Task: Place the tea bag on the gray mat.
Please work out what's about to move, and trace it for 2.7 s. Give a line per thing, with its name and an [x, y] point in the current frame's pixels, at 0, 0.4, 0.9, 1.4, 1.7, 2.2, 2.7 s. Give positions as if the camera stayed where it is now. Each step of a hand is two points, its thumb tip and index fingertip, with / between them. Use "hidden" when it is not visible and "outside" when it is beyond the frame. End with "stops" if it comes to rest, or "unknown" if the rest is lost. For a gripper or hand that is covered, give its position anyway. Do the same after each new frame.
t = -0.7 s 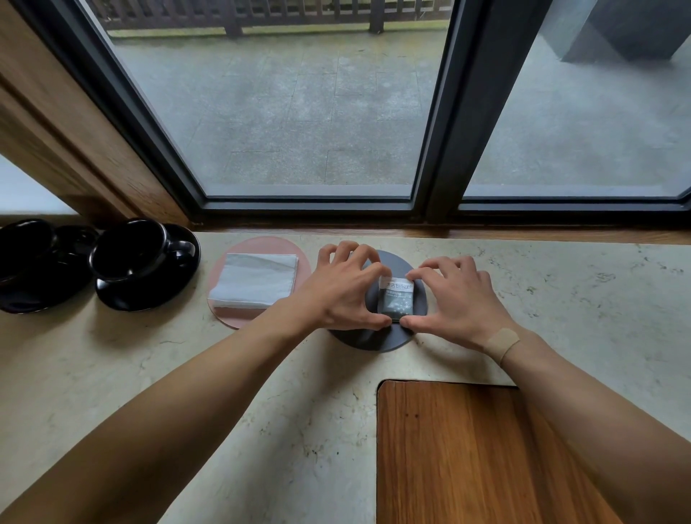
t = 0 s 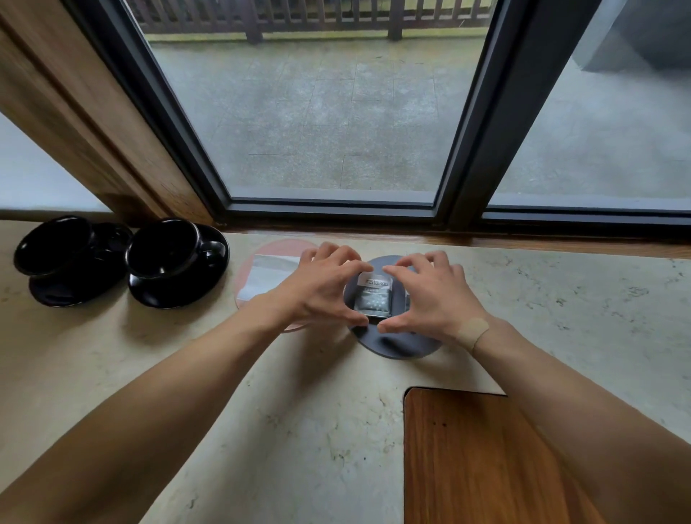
left hand: [367, 318]/[372, 264] [370, 318]/[372, 273] [368, 321]/[368, 277] [371, 321]/[375, 268] [369, 320]/[377, 272] [402, 328]/[407, 270] [421, 326]/[418, 276]
right hand: [373, 321]/[384, 259] [370, 316]/[380, 269] [371, 320]/[382, 276] [370, 321]/[382, 269] [372, 321]/[382, 269] [428, 337]/[442, 269] [424, 325]/[432, 273]

